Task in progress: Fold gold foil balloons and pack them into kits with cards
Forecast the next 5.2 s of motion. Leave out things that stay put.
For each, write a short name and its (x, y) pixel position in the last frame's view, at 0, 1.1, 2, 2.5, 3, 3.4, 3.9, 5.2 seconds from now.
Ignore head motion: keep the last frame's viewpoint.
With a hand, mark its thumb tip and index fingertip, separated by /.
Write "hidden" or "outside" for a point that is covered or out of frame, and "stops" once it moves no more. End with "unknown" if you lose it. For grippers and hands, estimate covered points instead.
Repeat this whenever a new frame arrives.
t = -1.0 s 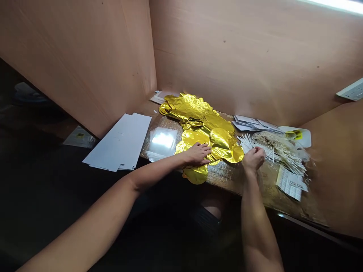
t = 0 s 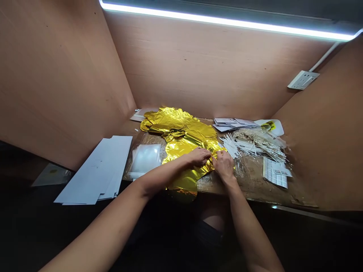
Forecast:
gold foil balloon: (199, 162) (191, 172) (180, 182) (178, 188) (170, 184) (163, 180) hidden hidden
white printed folding card: (99, 168) (99, 168) (99, 168) (99, 168) (88, 162) (162, 157) (186, 203) hidden
left hand: (206, 159)/(211, 159) (187, 162)/(188, 160) (172, 184)/(178, 187) (111, 178)/(105, 178) (78, 172)/(73, 179) (148, 185)/(155, 181) (179, 189)/(176, 191) unknown
right hand: (215, 157)/(215, 154) (193, 161)/(191, 161) (184, 180)/(184, 181) (181, 185)/(180, 183) (170, 184)/(169, 178) (163, 176)/(165, 179) (183, 192)/(181, 189) (225, 147)/(227, 149)

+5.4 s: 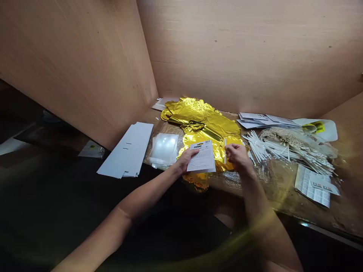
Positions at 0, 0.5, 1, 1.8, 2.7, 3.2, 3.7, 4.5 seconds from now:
white printed folding card: hidden (197, 161) (195, 164) (196, 169) (186, 178) (198, 180) (207, 180) (238, 185)
clear plastic bag: hidden (163, 149) (163, 149) (156, 141) (175, 151) (196, 155) (205, 148) (238, 185)
right hand: (225, 146)/(229, 150) (209, 150)/(207, 155) (201, 163)/(200, 160) (202, 168)/(202, 161) (194, 174)/(193, 172) (206, 176)/(208, 166) (213, 183)/(216, 172) (238, 196)/(238, 198)

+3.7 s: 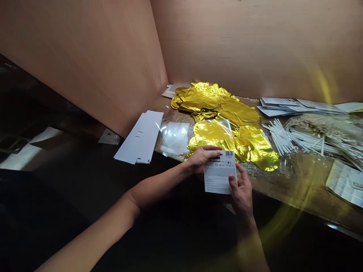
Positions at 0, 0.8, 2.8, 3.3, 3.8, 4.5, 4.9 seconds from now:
white printed folding card: (220, 172) (252, 179) (260, 163) (259, 165) (259, 168) (255, 178) hidden
clear plastic bag: (220, 138) (256, 180) (261, 165) (260, 165) (260, 169) (256, 177) hidden
left hand: (221, 153)/(221, 151) (259, 185)/(258, 181) (254, 171)/(258, 170) (251, 171)/(257, 173) (248, 174)/(256, 175) (242, 180)/(253, 184) (210, 160)/(215, 162)
right hand: (226, 176)/(230, 164) (254, 191)/(253, 193) (256, 191)/(246, 186) outside/(335, 235) (337, 238)/(307, 229) (262, 192)/(265, 195) unknown

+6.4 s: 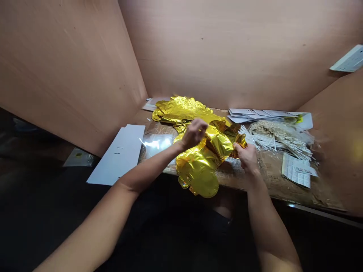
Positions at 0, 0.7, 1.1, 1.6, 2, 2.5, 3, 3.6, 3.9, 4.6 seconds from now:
gold foil balloon: (208, 156) (204, 161) (205, 160) (206, 163) (211, 156) (209, 159) (218, 156) (233, 151) (225, 161) (207, 179)
left hand: (205, 128)/(208, 129) (211, 155)/(212, 152) (213, 153)/(211, 150) (213, 152)/(208, 136) (206, 170)/(214, 166) (219, 148)/(213, 150) (219, 170)/(221, 158) (234, 147)/(234, 148) (224, 162)/(220, 157) (202, 166)/(203, 168)
right hand: (233, 143)/(233, 146) (225, 148)/(225, 154) (219, 146)/(221, 149) (217, 161)/(218, 155) (215, 169)/(212, 170) (223, 156)/(223, 155) unknown

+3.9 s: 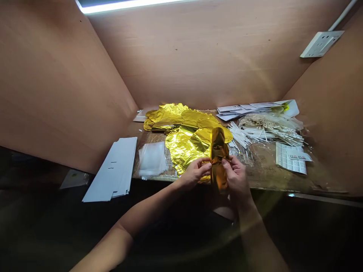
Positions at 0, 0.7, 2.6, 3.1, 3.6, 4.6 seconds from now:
gold foil balloon: (218, 160) (197, 182) (163, 183) hidden hidden hidden
white printed folding card: (112, 166) (112, 166) (112, 166) (112, 166) (104, 167) (182, 190)
left hand: (211, 162)/(209, 157) (191, 169)/(194, 170) (107, 171)/(100, 169) (101, 185)/(100, 190) (88, 177)/(82, 189) (175, 179)/(174, 182)
right hand: (223, 160)/(221, 159) (197, 175)/(198, 176) (164, 189)/(164, 183) unknown

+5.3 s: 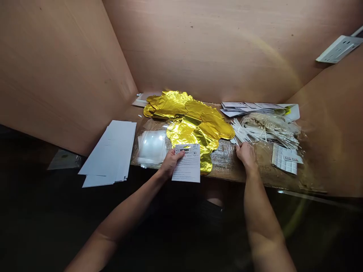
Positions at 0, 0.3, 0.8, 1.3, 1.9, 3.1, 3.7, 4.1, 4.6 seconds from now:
white printed folding card: (187, 163) (188, 157) (191, 165) (190, 165) (200, 162) (190, 195) (192, 191) (191, 189) (192, 188)
clear plastic bag: hidden hidden (153, 147) (153, 147) (156, 145) (178, 159) (185, 162) (188, 159) (191, 161)
left hand: (187, 151)/(187, 150) (186, 146)/(187, 146) (187, 153)/(187, 150) (184, 155)/(183, 151) (157, 132)/(152, 132) (182, 162)/(179, 167) (184, 179)/(183, 167) (186, 172)/(180, 169) (185, 170)/(180, 167)
right hand: (238, 145)/(239, 147) (234, 157)/(235, 162) (201, 158)/(200, 164) unknown

